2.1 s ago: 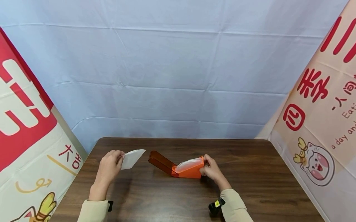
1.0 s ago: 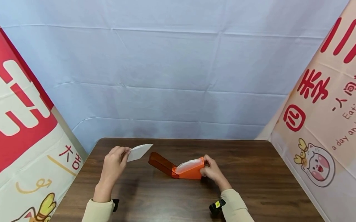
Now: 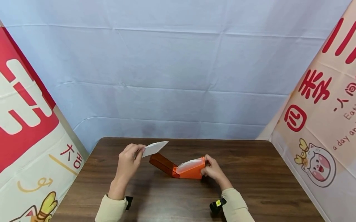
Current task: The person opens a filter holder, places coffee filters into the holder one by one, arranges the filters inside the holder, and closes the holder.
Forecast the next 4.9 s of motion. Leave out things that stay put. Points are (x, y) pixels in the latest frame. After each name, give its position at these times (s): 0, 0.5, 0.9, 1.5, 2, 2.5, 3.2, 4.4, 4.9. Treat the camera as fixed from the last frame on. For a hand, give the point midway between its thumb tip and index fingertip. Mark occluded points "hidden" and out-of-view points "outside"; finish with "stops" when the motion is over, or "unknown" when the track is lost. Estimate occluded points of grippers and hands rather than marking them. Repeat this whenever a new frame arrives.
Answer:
white paper coffee filter: (154, 149) (164, 150) (169, 153) (178, 159) (182, 160) (185, 161) (187, 162) (189, 161) (191, 163)
left hand: (149, 148) (159, 149) (165, 151) (173, 156) (178, 158) (181, 159) (185, 159) (187, 160) (188, 163)

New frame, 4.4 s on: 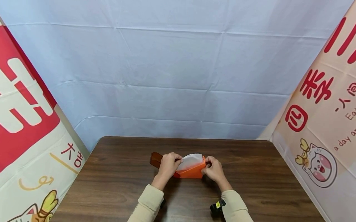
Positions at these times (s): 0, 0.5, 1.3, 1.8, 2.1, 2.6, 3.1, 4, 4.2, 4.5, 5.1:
left hand: (187, 160) (188, 163) (188, 166) (190, 166) (190, 165) (183, 162) (173, 157) (163, 159) (164, 161) (165, 160) (170, 157)

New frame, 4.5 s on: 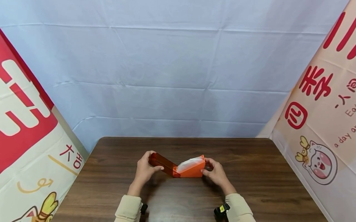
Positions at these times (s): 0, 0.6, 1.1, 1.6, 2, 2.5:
left hand: (164, 160) (170, 157) (177, 158) (184, 158) (187, 159) unknown

